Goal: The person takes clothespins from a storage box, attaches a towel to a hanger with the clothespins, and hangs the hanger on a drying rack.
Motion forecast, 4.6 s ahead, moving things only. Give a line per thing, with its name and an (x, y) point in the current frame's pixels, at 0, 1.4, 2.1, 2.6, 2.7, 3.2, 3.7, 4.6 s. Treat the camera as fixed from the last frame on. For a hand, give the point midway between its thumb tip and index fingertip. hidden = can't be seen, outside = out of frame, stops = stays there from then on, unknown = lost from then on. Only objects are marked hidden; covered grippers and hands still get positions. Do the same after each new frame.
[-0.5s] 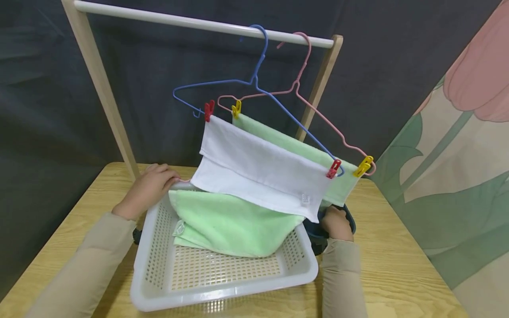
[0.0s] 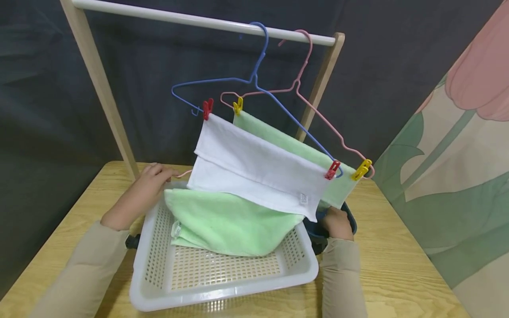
pink wire hanger: (185, 174) (150, 170) (184, 138) (187, 147) (189, 148) (185, 147) (181, 147) hidden
light green towel: (231, 223) (210, 232) (202, 220) (206, 220) (206, 218) (204, 218) (203, 215) hidden
gray clothespin: hidden hidden (349, 205) (364, 206) (360, 208) (321, 193) (317, 180) hidden
left hand: (178, 179) (135, 185) (125, 179) (128, 178) (129, 178) (120, 179) (115, 180) unknown
right hand: (332, 218) (342, 215) (362, 199) (375, 202) (372, 205) (333, 192) (327, 180) unknown

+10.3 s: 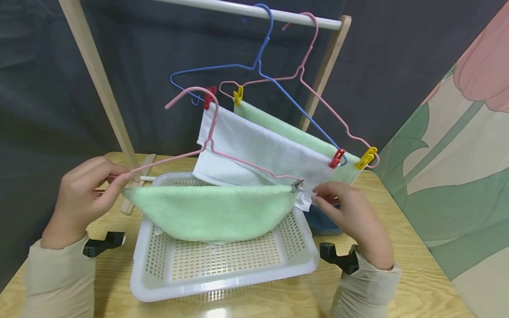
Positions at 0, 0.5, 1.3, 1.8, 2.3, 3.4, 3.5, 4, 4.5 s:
pink wire hanger: (210, 140) (212, 144) (215, 146) (217, 147) stops
left hand: (133, 178) (136, 179) (139, 180) (141, 180) (142, 180) (147, 182) stops
right hand: (318, 198) (321, 201) (317, 200) (312, 199) (305, 199) (301, 199) (304, 202) (314, 206) (320, 202)

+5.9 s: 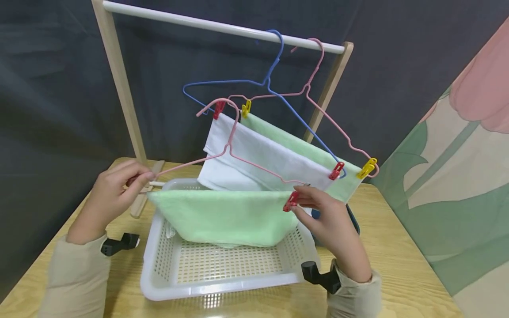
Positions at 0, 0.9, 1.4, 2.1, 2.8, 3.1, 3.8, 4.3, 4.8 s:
pink wire hanger: (229, 146) (238, 147) (239, 148) (240, 149) (240, 149) (242, 148) (243, 151) stops
light green towel: (227, 216) (226, 217) (226, 218) (218, 221) (213, 226) (253, 214) stops
red clothespin: (291, 201) (240, 182) (217, 182) (194, 188) (177, 192) (173, 194) (172, 195) (173, 194) (175, 190)
left hand: (158, 180) (165, 182) (168, 181) (168, 182) stops
right hand: (298, 199) (250, 183) (228, 185) (205, 192) (189, 196) (184, 196) (178, 197) (178, 198) (180, 195)

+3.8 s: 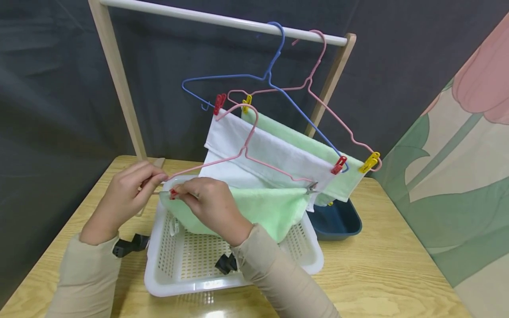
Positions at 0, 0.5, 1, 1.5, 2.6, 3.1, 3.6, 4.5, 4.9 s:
pink wire hanger: (244, 148) (246, 148) (247, 150) (248, 151) (243, 150) (240, 152) (244, 153) (239, 138) (241, 122)
light green towel: (254, 210) (254, 210) (254, 211) (254, 211) (233, 216) (231, 217) (233, 218) (243, 214) (249, 204)
gray clothespin: (312, 187) (312, 188) (312, 189) (313, 190) (310, 190) (312, 192) (318, 198) (334, 195) (339, 188)
red clothespin: (173, 193) (175, 192) (176, 188) (177, 189) (174, 188) (170, 188) (171, 190) (175, 181) (179, 165)
left hand: (170, 182) (172, 182) (172, 183) (174, 183) (173, 182) (168, 182) (169, 183) (170, 175) (165, 162)
right hand: (180, 195) (180, 196) (182, 193) (181, 190) (247, 172) (262, 167) (274, 181) (275, 168) (278, 155)

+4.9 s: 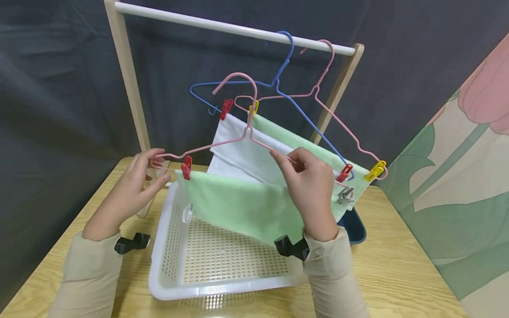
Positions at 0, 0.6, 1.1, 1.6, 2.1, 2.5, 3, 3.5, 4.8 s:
pink wire hanger: (249, 127) (252, 95) (249, 78) (243, 65) (243, 58) (241, 57) (235, 67) (230, 73) (234, 74)
light green towel: (254, 208) (252, 183) (246, 168) (241, 160) (241, 157) (240, 155) (238, 158) (233, 160) (241, 165)
gray clothespin: (345, 195) (347, 178) (339, 170) (333, 156) (328, 151) (319, 151) (312, 155) (303, 160) (296, 171)
red clothespin: (187, 168) (184, 136) (185, 116) (180, 109) (182, 102) (186, 95) (188, 102) (184, 105) (192, 102)
left hand: (172, 165) (178, 174) (189, 191) stops
right hand: (284, 161) (290, 132) (289, 117) (283, 105) (279, 97) (273, 96) (266, 103) (259, 109) (302, 131)

